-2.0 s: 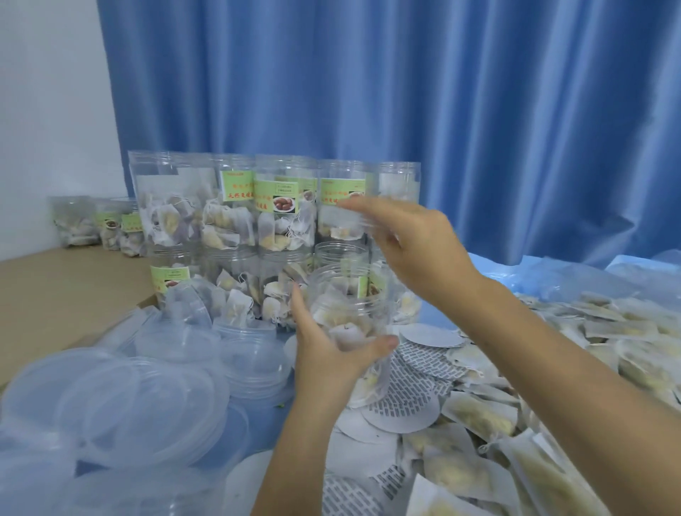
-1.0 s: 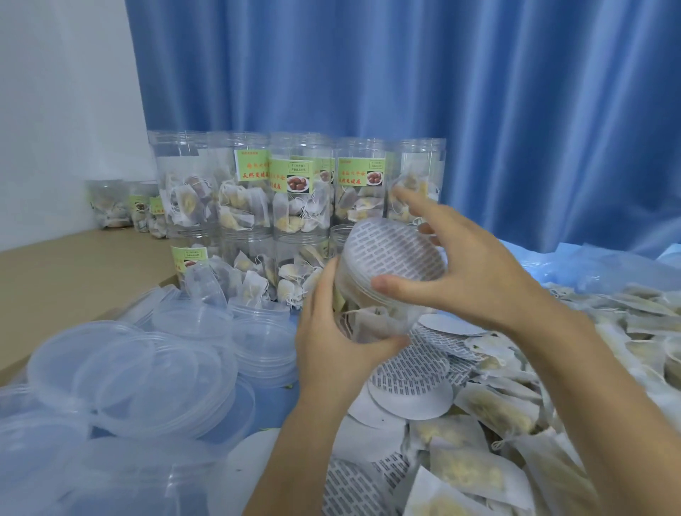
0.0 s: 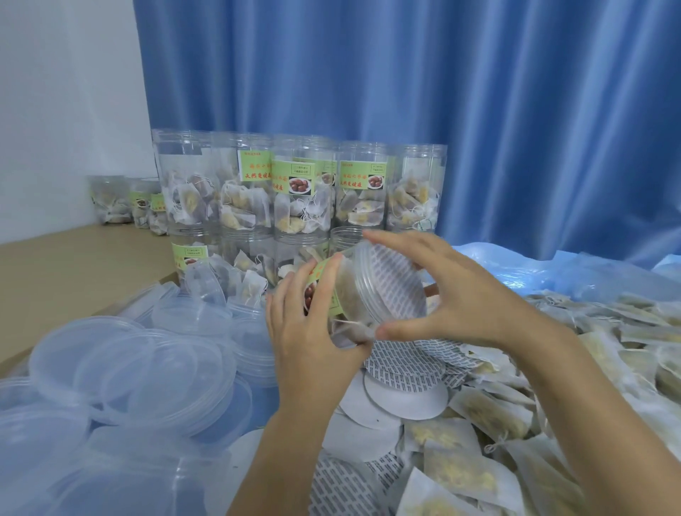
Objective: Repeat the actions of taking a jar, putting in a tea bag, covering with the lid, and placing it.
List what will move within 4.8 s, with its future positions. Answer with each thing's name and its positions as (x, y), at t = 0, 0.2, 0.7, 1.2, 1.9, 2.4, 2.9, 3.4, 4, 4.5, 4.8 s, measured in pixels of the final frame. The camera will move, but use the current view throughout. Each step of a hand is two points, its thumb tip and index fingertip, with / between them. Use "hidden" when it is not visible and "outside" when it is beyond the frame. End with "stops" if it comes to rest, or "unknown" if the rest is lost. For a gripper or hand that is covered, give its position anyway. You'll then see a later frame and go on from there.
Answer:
clear jar of tea bags with green label: (346, 295) (338, 289) (374, 297) (221, 213) outside (65, 230) (87, 171) hidden hidden hidden hidden
clear screw lid with printed liner: (389, 285) (388, 275) (365, 233) (226, 116) outside (58, 190) (83, 147) hidden hidden hidden hidden
clear jar of tea bags with green label: (303, 186) (303, 186) (303, 186) (303, 186) (303, 186) (303, 186) (303, 186) (303, 186) (303, 180) (310, 162) (339, 188)
left hand: (374, 324)/(338, 258) (359, 323)/(335, 263) (406, 311)/(345, 255) (251, 244)/(232, 197) outside (48, 306)/(61, 259) (130, 250)/(142, 214) (356, 212)/(340, 189) (321, 190)/(270, 148) (333, 179)/(270, 116) (361, 210)/(296, 152)
right hand: (374, 337)/(369, 222) (359, 302)/(374, 225) (354, 278)/(376, 215) (165, 151)/(238, 121) outside (68, 254)/(109, 233) (88, 213)/(89, 210) (347, 189)/(331, 184) (294, 178)/(321, 117) (308, 152)/(331, 110) (337, 181)/(369, 121)

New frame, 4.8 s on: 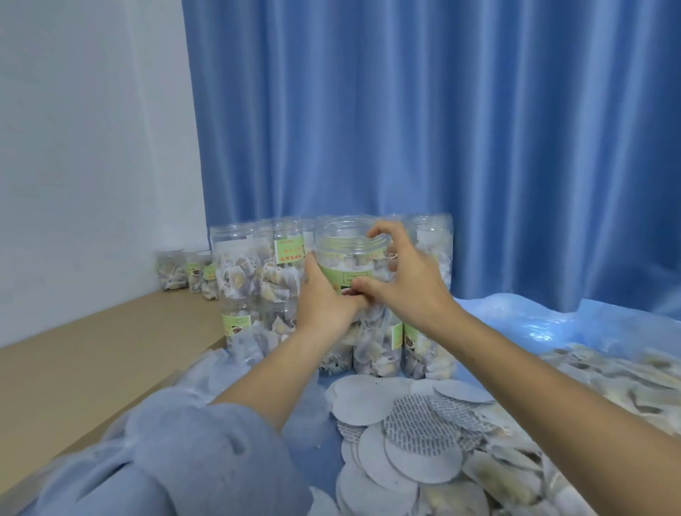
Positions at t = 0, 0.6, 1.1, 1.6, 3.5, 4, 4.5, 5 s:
clear jar of tea bags with green label: (352, 277) (372, 379) stops
clear screw lid: hidden hidden hidden hidden hidden (291, 398) (308, 399) (328, 387)
round white seal liner with printed side: hidden hidden hidden hidden (298, 359) (290, 395) (310, 404) (325, 389)
white tea bag: hidden (455, 498) (455, 498) (449, 513) (380, 495) stops
left hand: (370, 295)/(318, 249) (403, 402)/(335, 352) (378, 409)/(350, 403) (377, 410)/(370, 409) (310, 431)/(326, 423) unknown
right hand: (347, 281)/(368, 238) (387, 389)/(406, 328) (423, 472)/(423, 467) (421, 478)/(408, 463) (333, 366)/(317, 361) (292, 411)/(305, 398) (332, 414)/(325, 401) (333, 399)/(339, 347)

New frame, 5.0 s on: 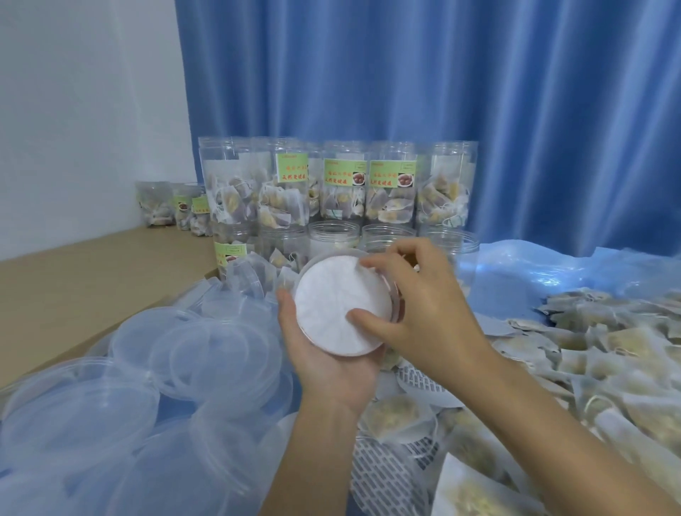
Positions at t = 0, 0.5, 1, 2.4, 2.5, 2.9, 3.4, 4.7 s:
clear jar of tea bags with green label: (388, 300) (388, 300) (388, 300) (388, 303) (387, 303) (383, 291) (408, 261) (27, 346)
clear screw lid: (345, 302) (381, 252) (398, 246) (435, 283) (426, 280) (407, 252) (407, 216) (56, 276)
round white seal liner with printed side: (342, 304) (381, 249) (398, 239) (443, 282) (435, 278) (414, 247) (413, 208) (33, 268)
left hand: (288, 288)/(349, 266) (310, 299)/(351, 310) (338, 298)/(358, 302) (369, 289)/(364, 286) (368, 291)/(358, 288) (336, 280)/(365, 286) (454, 301)/(407, 254) outside
right hand: (352, 315)/(359, 259) (388, 244)/(375, 208) (360, 281)/(367, 226) (475, 303)/(453, 216) (461, 325)/(451, 219) (454, 297)/(459, 206) (436, 270)/(449, 230) outside

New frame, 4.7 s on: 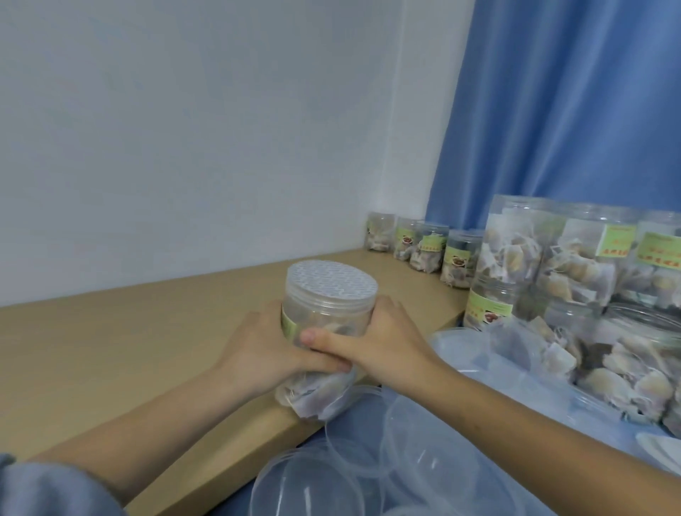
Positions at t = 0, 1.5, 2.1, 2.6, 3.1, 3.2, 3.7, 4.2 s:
clear jar of tea bags with green label: (322, 343) (380, 238) stops
clear screw lid: (331, 285) (381, 220) stops
round white seal liner with printed side: (332, 280) (392, 217) (392, 217) hidden hidden hidden hidden hidden
left hand: (350, 369)/(325, 327) outside outside outside outside outside outside outside
right hand: (300, 338)/(333, 308) outside outside outside outside outside outside outside

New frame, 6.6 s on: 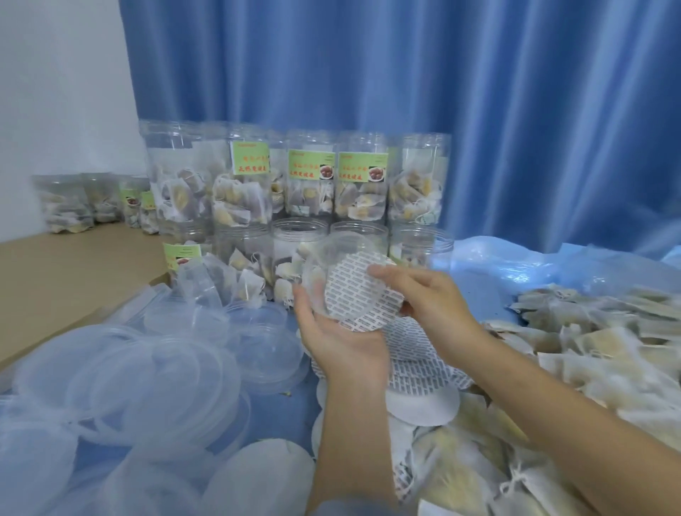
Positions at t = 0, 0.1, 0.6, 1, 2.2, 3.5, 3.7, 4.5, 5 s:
clear jar of tea bags with green label: (421, 255) (421, 255) (421, 255) (421, 255) (416, 280) (367, 277) (353, 274) (364, 272) (363, 233)
clear screw lid: hidden (336, 280) (355, 286) (371, 277) (417, 248) (417, 277) (397, 260) (387, 239) (360, 182)
round white seal liner with printed side: (364, 290) (378, 282) (360, 278) (372, 278) (418, 244) (421, 277) (401, 259) (391, 233) (359, 175)
right hand: (372, 273)/(362, 274) (390, 284)/(384, 265) (393, 301)/(375, 284) (407, 264)/(418, 239) (396, 265)/(404, 220) (460, 232)/(435, 241) (454, 283)/(442, 191) (430, 281)/(426, 215) (401, 184)/(443, 133)

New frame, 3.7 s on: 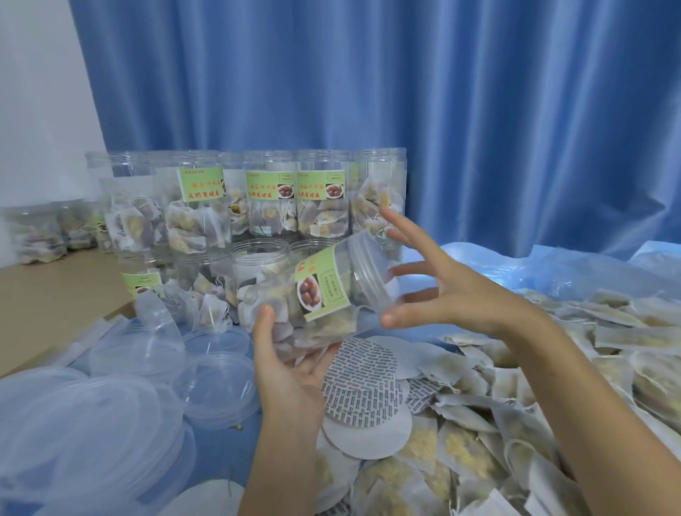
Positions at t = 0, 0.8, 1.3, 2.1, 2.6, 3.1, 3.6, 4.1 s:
clear jar of tea bags with green label: (319, 293) (332, 289) (330, 249) outside outside (33, 239) stops
clear screw lid: (373, 271) (362, 250) (330, 196) outside outside (25, 211) stops
round white seal liner with printed side: (378, 270) (366, 245) (329, 189) outside outside (25, 207) stops
left hand: (276, 304)/(289, 300) (274, 298)/(326, 303) (332, 280)/(339, 226) outside outside outside (118, 290)/(133, 245) (358, 286)/(369, 275)
right hand: (379, 313)/(371, 216) (357, 310)/(365, 238) (308, 218)/(365, 159) unknown

